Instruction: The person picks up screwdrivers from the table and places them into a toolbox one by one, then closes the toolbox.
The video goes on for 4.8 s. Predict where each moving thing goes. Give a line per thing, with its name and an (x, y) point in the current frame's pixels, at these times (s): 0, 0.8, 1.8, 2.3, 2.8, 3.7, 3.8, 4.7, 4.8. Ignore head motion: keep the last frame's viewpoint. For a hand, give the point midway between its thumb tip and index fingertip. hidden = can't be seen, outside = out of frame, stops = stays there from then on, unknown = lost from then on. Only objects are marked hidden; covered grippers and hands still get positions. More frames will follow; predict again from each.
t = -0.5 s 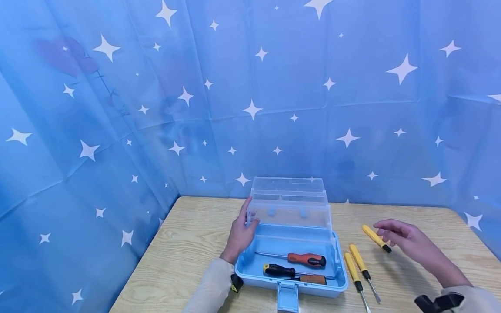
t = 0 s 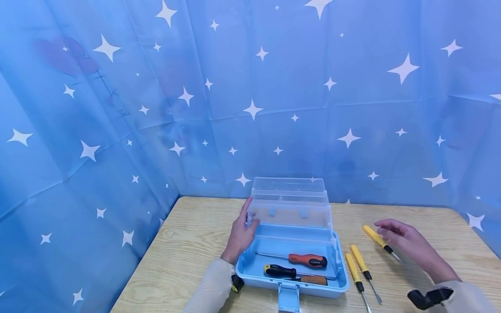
yellow-handled screwdriver: (380, 241) (380, 241) (375, 235) (375, 234) (375, 232) (377, 229) (377, 228) (369, 215) (367, 214)
right hand: (384, 227) (384, 229) (380, 236) (380, 234) (380, 232) (383, 229) (383, 228) (374, 213) (372, 212)

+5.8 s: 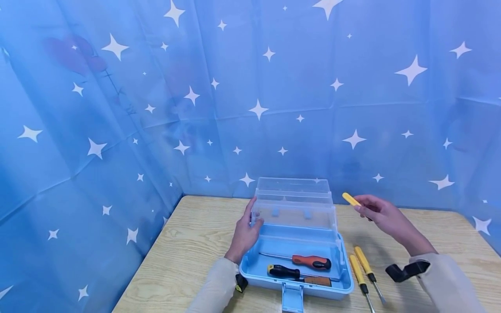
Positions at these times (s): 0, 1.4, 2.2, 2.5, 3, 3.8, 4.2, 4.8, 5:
yellow-handled screwdriver: (354, 203) (325, 191) (310, 192) (304, 193) (299, 195) (293, 201) stops
right hand: (360, 203) (331, 192) (315, 193) (310, 195) (303, 197) (299, 201) stops

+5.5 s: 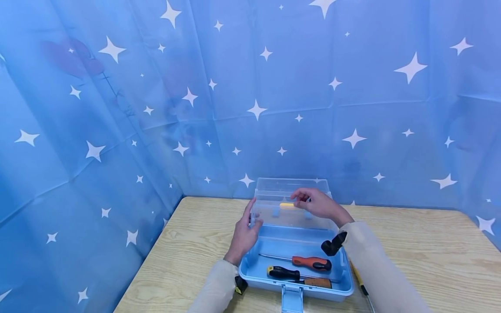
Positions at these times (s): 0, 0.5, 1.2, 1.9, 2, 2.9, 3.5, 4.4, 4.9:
right hand: (299, 203) (300, 202) (305, 195) (322, 197) (326, 197) (353, 213) (364, 226) (372, 246) (369, 252)

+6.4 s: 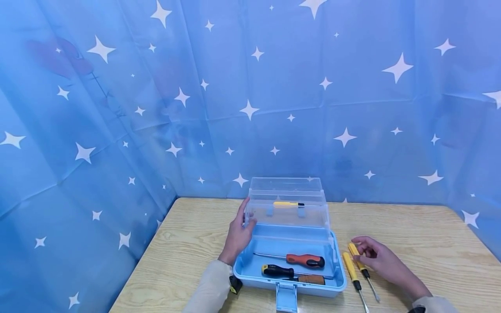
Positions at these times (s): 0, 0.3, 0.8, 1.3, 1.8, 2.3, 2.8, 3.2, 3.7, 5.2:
yellow-handled screwdriver: (362, 267) (363, 266) (365, 264) (366, 262) (366, 256) (365, 249) (362, 245) (361, 243) (359, 242) (351, 221)
right hand: (359, 250) (360, 249) (360, 248) (362, 247) (364, 243) (366, 240) (366, 239) (365, 238) (364, 238) (353, 217)

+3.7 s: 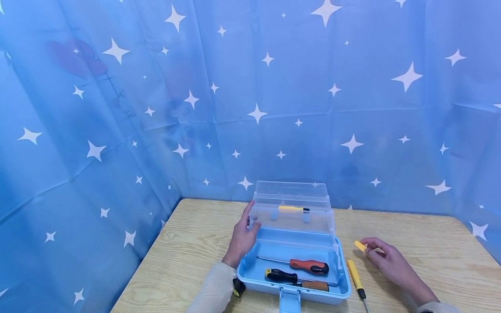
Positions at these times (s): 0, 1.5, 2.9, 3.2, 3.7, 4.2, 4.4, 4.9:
yellow-handled screwdriver: (365, 250) (357, 228) (343, 211) (338, 208) (327, 203) (315, 201) (312, 199) (302, 195)
right hand: (370, 246) (359, 223) (347, 206) (341, 204) (330, 200) (317, 199) (314, 197) (304, 193)

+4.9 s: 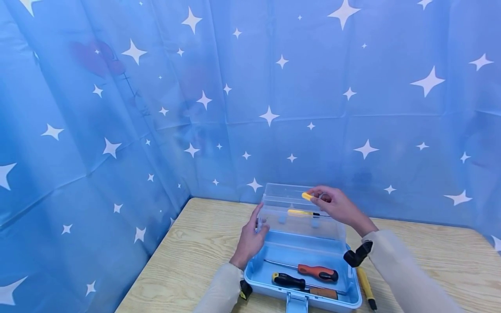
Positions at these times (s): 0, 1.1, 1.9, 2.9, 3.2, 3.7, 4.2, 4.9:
yellow-handled screwdriver: (312, 199) (299, 201) (297, 207) (298, 208) (298, 209) (298, 209) (304, 209) (304, 209)
right hand: (315, 198) (300, 199) (299, 204) (300, 204) (301, 204) (303, 205) (307, 204) (327, 206)

